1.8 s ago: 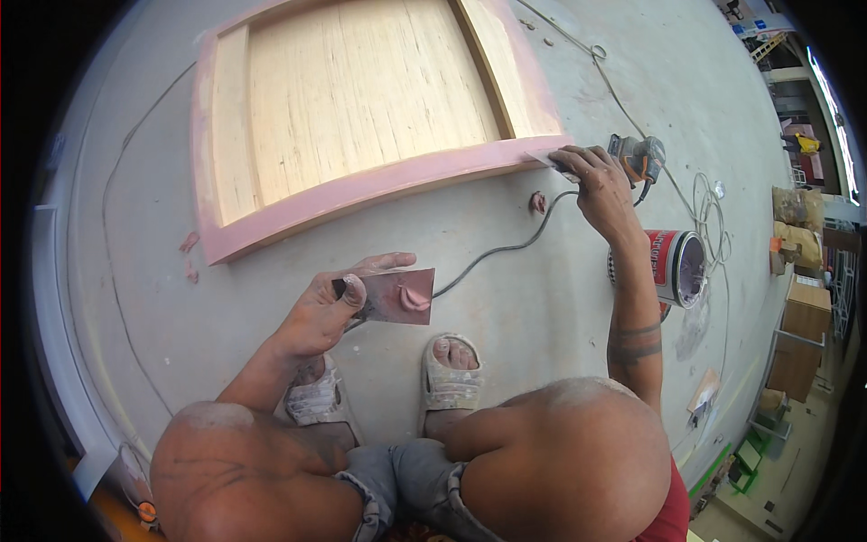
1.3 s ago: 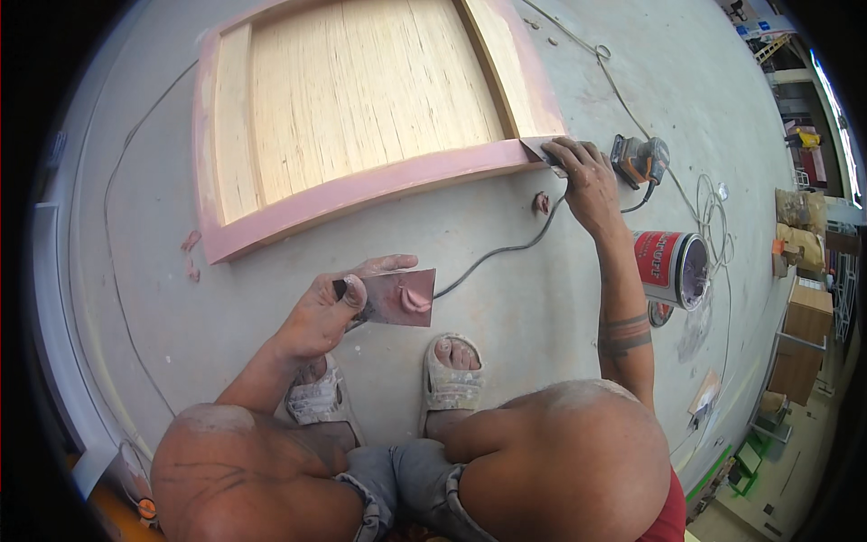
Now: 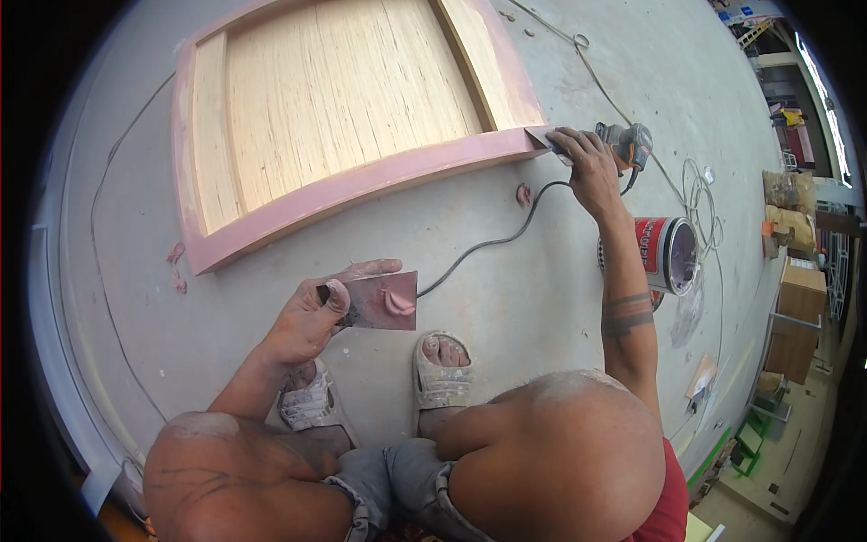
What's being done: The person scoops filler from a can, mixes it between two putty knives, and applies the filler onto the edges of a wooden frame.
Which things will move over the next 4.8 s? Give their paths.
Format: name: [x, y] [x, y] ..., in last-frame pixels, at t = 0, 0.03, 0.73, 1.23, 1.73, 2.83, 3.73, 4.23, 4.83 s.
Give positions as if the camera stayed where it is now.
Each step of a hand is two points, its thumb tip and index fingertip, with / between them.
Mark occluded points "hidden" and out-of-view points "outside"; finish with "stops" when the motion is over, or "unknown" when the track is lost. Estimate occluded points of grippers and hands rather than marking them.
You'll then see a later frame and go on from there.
metal putty knife with dark handle: [377, 301] [377, 301] [377, 290] [369, 280] [395, 359] [327, 348] [256, 267] [270, 314] [142, 264]
metal putty knife with wooden handle: [547, 140] [547, 140] [564, 180] [410, 286] [589, 133] [318, 230] [375, 262] [331, 300] [230, 195]
left hand: [341, 280]/[392, 271] [342, 280]/[392, 271] [336, 268]/[384, 271] [348, 251]/[394, 247] [369, 316]/[383, 322] [287, 303]/[324, 309] [204, 265]/[238, 229] [233, 287]/[274, 272] [118, 285]/[146, 243]
right hand: [577, 158]/[555, 134] [577, 157]/[555, 133] [587, 191]/[563, 169] [438, 337]/[405, 304] [594, 129]/[592, 123] [346, 243]/[314, 231] [385, 265]/[388, 261] [334, 320]/[297, 313] [228, 213]/[236, 177]

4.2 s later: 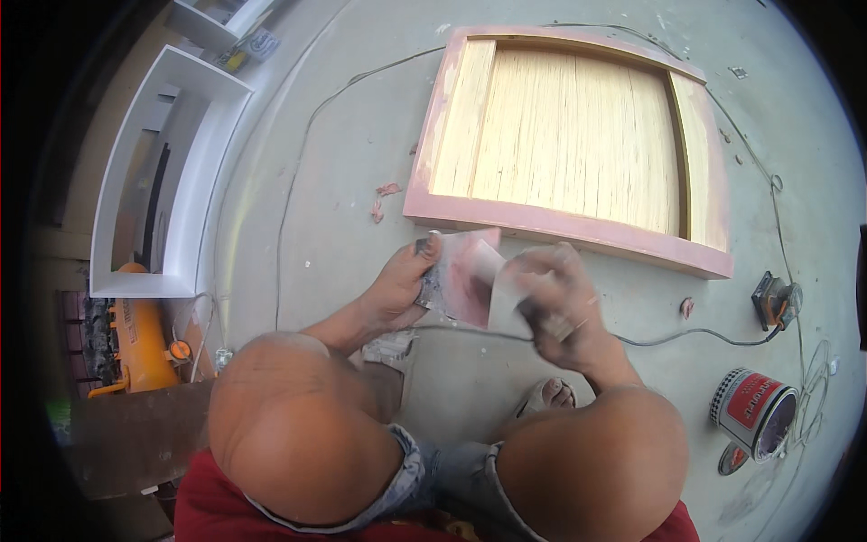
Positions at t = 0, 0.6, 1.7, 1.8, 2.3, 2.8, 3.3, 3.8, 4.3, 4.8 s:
metal putty knife with dark handle: [455, 278] [364, 175] [360, 182] [368, 191] [361, 195] [311, 194] [327, 194] stops
metal putty knife with wooden handle: [526, 291] [493, 175] [457, 63] [442, 58] [447, 66] [401, 96] [437, 78] [391, 128] [389, 193] [393, 226]
left hand: [442, 240]/[475, 251] [331, 174]/[374, 163] [346, 185]/[360, 174] [354, 188]/[363, 182] [342, 185]/[363, 182] [297, 187]/[301, 167] [309, 184]/[325, 163] [311, 188]/[324, 172] [309, 188]/[324, 170] [308, 183]/[321, 165]
right hand: [513, 309]/[501, 283] [490, 186]/[500, 166] [444, 54]/[461, 51] [434, 45]/[446, 51] [443, 65]/[443, 60] [403, 77]/[409, 87] [433, 78]/[439, 73] [403, 132]/[393, 124] [404, 206]/[388, 186] [400, 249]/[386, 222]

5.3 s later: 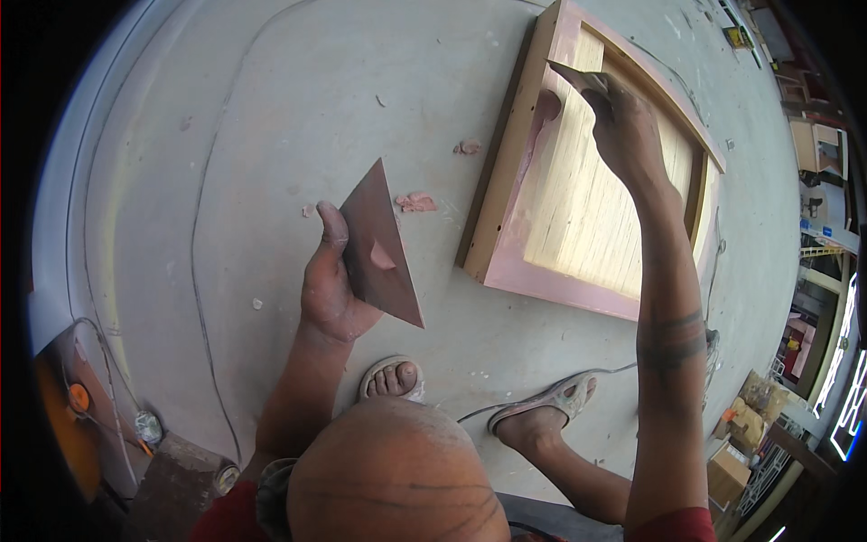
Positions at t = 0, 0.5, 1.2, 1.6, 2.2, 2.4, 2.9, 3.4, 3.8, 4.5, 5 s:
metal putty knife with dark handle: [375, 247] [390, 244] [447, 269] [415, 254] [428, 243] [447, 273] [400, 258] [417, 259] [453, 270] [479, 210] [399, 210]
metal putty knife with wooden handle: [577, 79] [558, 136] [506, 249] [572, 83] [540, 268] [521, 288] [572, 128] [531, 220] [494, 310] [529, 264] [572, 92]
left hand: [321, 208]/[372, 182] [340, 201]/[392, 186] [428, 210]/[483, 206] [373, 201]/[431, 190] [393, 195]/[442, 191] [427, 223]/[479, 235] [355, 204]/[408, 193] [371, 212]/[425, 203] [432, 230]/[494, 237] [431, 253]/[452, 202] [332, 203]/[380, 174]
right hand: [594, 90]/[590, 80] [582, 143]/[568, 135] [525, 293]/[493, 271] [603, 100]/[575, 76] [581, 282]/[548, 258] [528, 334]/[513, 297] [609, 162]/[575, 128] [563, 252]/[532, 218] [507, 353]/[484, 328] [567, 251]/[544, 247] [599, 120]/[586, 93]

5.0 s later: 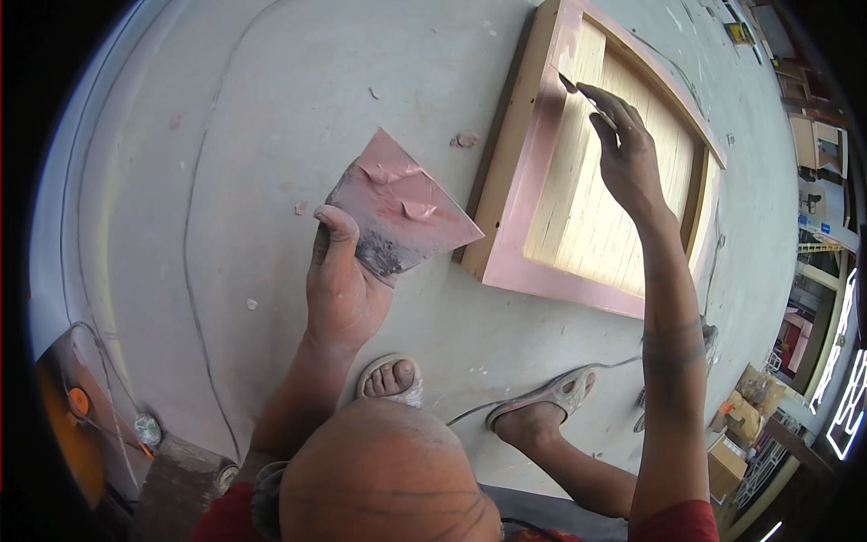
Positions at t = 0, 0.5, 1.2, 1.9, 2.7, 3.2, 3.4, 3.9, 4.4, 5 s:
metal putty knife with dark handle: [396, 210] [398, 215] [431, 250] [400, 252] [414, 276] [417, 275] [414, 273] [420, 275] [446, 308] [444, 237]
metal putty knife with wooden handle: [573, 87] [595, 119] [569, 186] [589, 200] [614, 81] [549, 213] [566, 164] [609, 62] [500, 297] [530, 283]
left hand: [326, 204]/[375, 172] [332, 205]/[380, 179] [385, 200]/[438, 210] [356, 194]/[411, 189] [372, 214]/[422, 215] [376, 213]/[424, 212] [375, 213]/[424, 209] [380, 216]/[428, 215] [431, 252]/[479, 261] [424, 284]/[448, 229]
right hand: [601, 116]/[587, 88] [632, 139]/[601, 116] [616, 189]/[574, 182] [603, 203]/[593, 183] [620, 64]/[608, 59] [554, 207]/[555, 198] [568, 154]/[567, 147] [609, 50]/[619, 47] [494, 282]/[495, 293] [559, 264]/[540, 280]

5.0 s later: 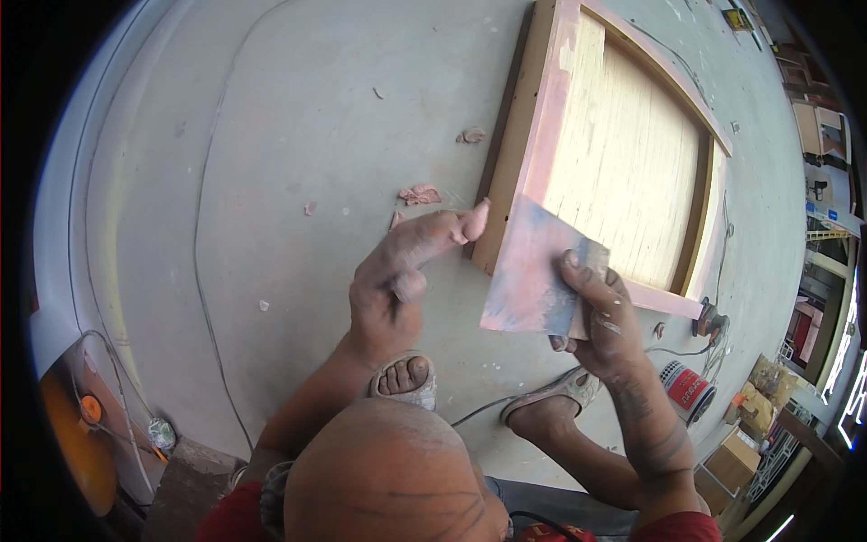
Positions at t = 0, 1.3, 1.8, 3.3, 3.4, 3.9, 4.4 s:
metal putty knife with dark handle: [454, 230] [390, 223] [422, 238] [429, 260] [428, 257] [470, 275] [440, 285]
metal putty knife with wooden handle: [542, 275] [517, 230] [525, 241] [532, 266] [536, 295] [517, 312] [568, 246]
left hand: [435, 278]/[458, 222] [325, 203]/[373, 189] [365, 203]/[423, 199] [384, 203]/[429, 192] [388, 202]/[433, 193] [449, 238]/[504, 245] [394, 217]/[442, 205]
right hand: [570, 254]/[551, 271] [565, 255]/[532, 213] [551, 266]/[531, 242] [556, 302]/[529, 262] [561, 326]/[532, 289] [533, 358]/[505, 343] [594, 250]/[586, 242]

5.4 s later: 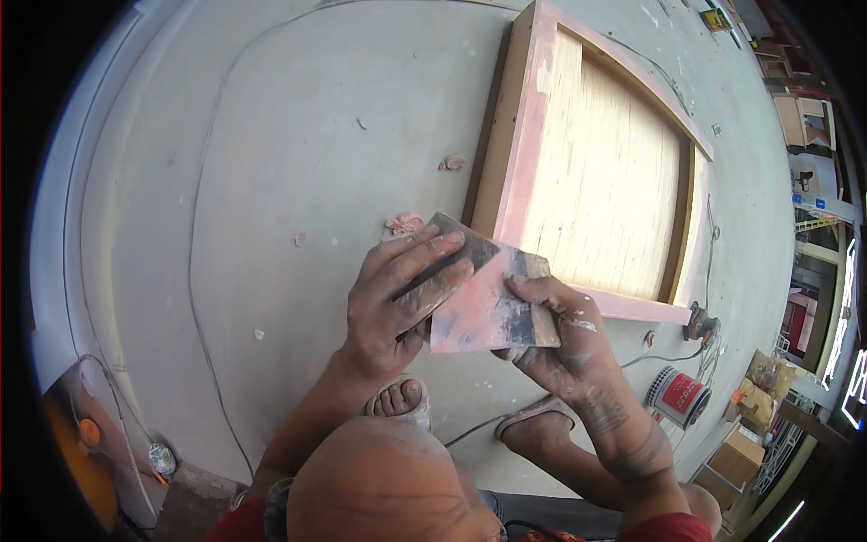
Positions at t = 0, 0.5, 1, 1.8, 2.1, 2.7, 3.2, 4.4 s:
metal putty knife with dark handle: [458, 248] [424, 234] [369, 238] [365, 239] [368, 242] [370, 239] [383, 241] [375, 264]
metal putty knife with wooden handle: [490, 304] [591, 36] outside [552, 8] [574, 25] [565, 15] [546, 21] [477, 100]
left hand: [445, 305]/[463, 261] [409, 268]/[422, 228] [366, 258]/[381, 221] [356, 260]/[368, 217] [351, 261]/[362, 226] [346, 256]/[363, 225] [358, 257]/[368, 224] [349, 280]/[366, 242]
right hand: [524, 280]/[500, 277] [605, 28]/[597, 31] [536, 8]/outside [567, 16]/[558, 1] [588, 30]/[576, 18] [578, 11]/outside [553, 19]/[537, 15] [505, 104]/[480, 98]

